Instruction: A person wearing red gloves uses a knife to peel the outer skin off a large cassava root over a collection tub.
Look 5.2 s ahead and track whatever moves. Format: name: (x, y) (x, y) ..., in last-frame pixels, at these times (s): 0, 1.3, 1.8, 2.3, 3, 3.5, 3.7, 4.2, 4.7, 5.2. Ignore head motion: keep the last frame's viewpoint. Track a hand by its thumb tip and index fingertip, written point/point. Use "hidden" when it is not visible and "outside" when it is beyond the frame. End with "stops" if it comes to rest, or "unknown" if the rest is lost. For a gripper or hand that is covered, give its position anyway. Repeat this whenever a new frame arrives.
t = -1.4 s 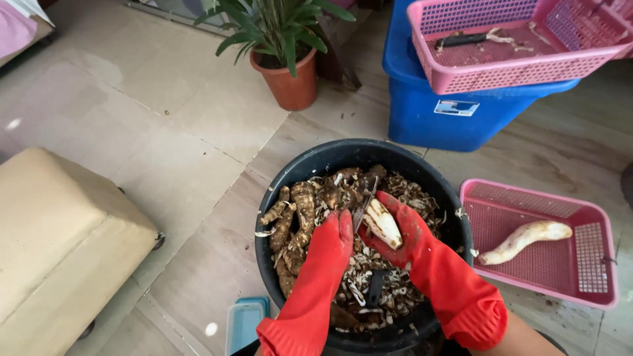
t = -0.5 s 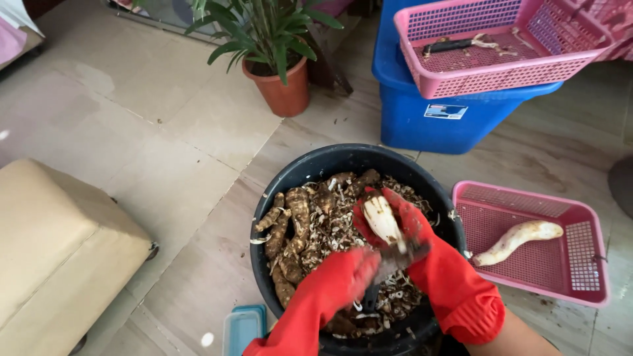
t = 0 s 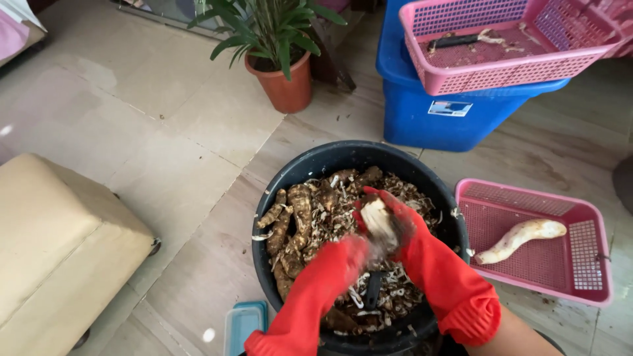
short peeled cassava root: (379, 222) (393, 203) (393, 218) (370, 210) (375, 209) (379, 202) (375, 212) (376, 208) (383, 208) (380, 204)
peeling knife: (382, 243) (395, 231) (379, 214) (340, 197) (358, 200) (399, 247) (357, 197) (364, 205) (392, 241) (382, 222)
left hand: (364, 242)/(359, 243) (378, 235)/(382, 253) (367, 223)/(376, 226) (368, 219)/(340, 210) (342, 208)/(338, 210) (378, 241)/(375, 247) (343, 204)/(344, 208) (352, 210)/(349, 216) (375, 241)/(369, 254) (368, 232)/(370, 246)
right hand: (380, 191)/(363, 190) (411, 186)/(394, 188) (399, 186)/(384, 197) (384, 188)/(377, 199) (376, 191)/(367, 199) (384, 184)/(361, 191) (378, 189)/(364, 197) (378, 186)/(362, 196) (388, 194)/(373, 195) (386, 190)/(371, 191)

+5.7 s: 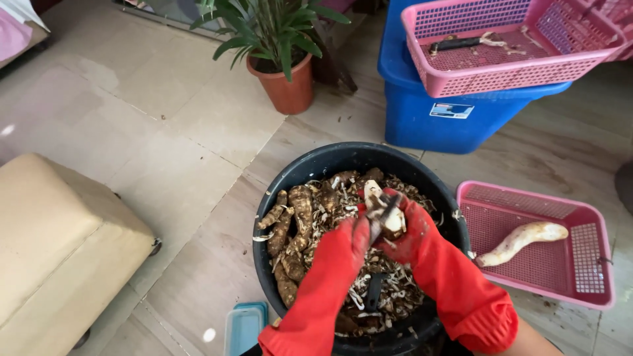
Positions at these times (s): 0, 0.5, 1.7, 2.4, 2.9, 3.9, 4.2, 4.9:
short peeled cassava root: (384, 209) (380, 208) (383, 211) (382, 208) (382, 210) (379, 217) (385, 205) (385, 238)
peeling knife: (382, 219) (376, 215) (394, 240) (377, 216) (379, 221) (391, 240) (394, 234) (386, 247)
left hand: (363, 224)/(369, 241) (362, 222)/(363, 234) (375, 237)/(366, 256) (361, 225)/(363, 235) (370, 233)/(361, 232) (372, 242)/(364, 251) (382, 242)/(374, 249) (374, 258)/(363, 255)
right hand: (375, 224)/(366, 198) (373, 219)/(364, 195) (383, 193)/(363, 200) (390, 194)/(374, 196) (381, 181)/(367, 194) (382, 195)/(359, 206) (389, 185)/(368, 192) (385, 220)/(368, 215)

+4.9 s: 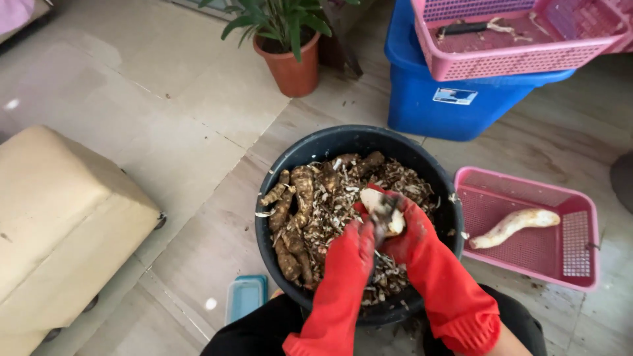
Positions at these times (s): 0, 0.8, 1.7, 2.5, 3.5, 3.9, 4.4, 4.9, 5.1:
peeling knife: (384, 220) (376, 211) (371, 208) (379, 212) (403, 235) (394, 236) (396, 230) (393, 228) (387, 230)
left hand: (372, 228)/(361, 228) (361, 224)/(366, 227) (357, 217)/(366, 224) (370, 226)/(371, 225) (384, 234)/(382, 242) (380, 238)/(371, 243) (383, 235)/(373, 240) (377, 232)/(377, 242) (379, 234)/(384, 244)
right hand: (383, 195)/(368, 190) (382, 195)/(371, 187) (380, 197)/(365, 198) (389, 192)/(371, 195) (394, 191)/(372, 189) (392, 194)/(374, 191) (391, 194)/(371, 193) (389, 192)/(372, 190) (396, 189)/(377, 188)

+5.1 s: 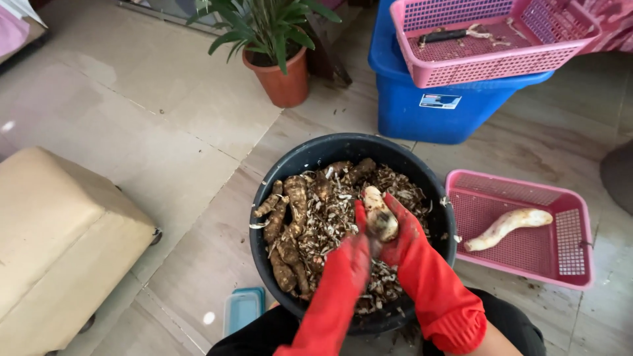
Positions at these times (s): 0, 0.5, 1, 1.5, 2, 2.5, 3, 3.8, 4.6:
peeling knife: (377, 235) (377, 237) (373, 231) (367, 223) (375, 227) (383, 235) (363, 195) (363, 210) (373, 231)
left hand: (369, 239)/(375, 249) (367, 243)/(368, 256) (368, 235)/(372, 235) (362, 235)/(378, 244) (360, 232)/(358, 239) (359, 236)/(362, 255) (348, 206)/(345, 212) (357, 217)/(356, 223) (357, 233)/(349, 240)
right hand: (385, 194)/(367, 193) (387, 194)/(369, 196) (388, 199)/(373, 198) (390, 205)/(368, 207) (383, 207)/(366, 209) (402, 214)/(384, 206) (381, 194)/(373, 197) (380, 197)/(366, 201) (381, 197)/(365, 198)

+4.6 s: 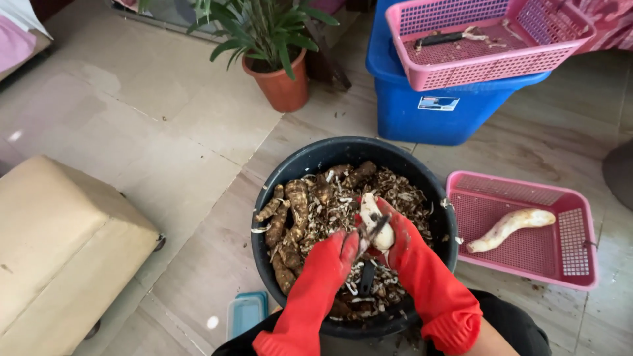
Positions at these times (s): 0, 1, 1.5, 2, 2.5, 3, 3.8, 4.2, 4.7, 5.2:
short peeled cassava root: (377, 222) (367, 231) (367, 234) (379, 220) (380, 220) (373, 225) (381, 216) (383, 217) (386, 214) (380, 216)
peeling knife: (372, 235) (351, 200) (353, 220) (388, 253) (390, 253) (360, 213) (379, 220) (380, 230) (381, 232) (395, 251)
left hand: (356, 238)/(349, 245) (337, 206)/(332, 212) (338, 220)/(347, 230) (369, 249)/(369, 265) (368, 247)/(370, 256) (351, 215)/(357, 226) (364, 225)/(355, 229) (364, 230)/(354, 230) (370, 239)/(375, 250) (374, 245)/(367, 259)
right hand: (380, 202)/(364, 203) (367, 214)/(361, 210) (362, 218)/(359, 207) (382, 200)/(363, 202) (383, 199)/(363, 198) (357, 234)/(362, 198) (374, 230)/(369, 195) (389, 199)/(370, 194) (393, 198)/(371, 193) (384, 198)/(365, 197)

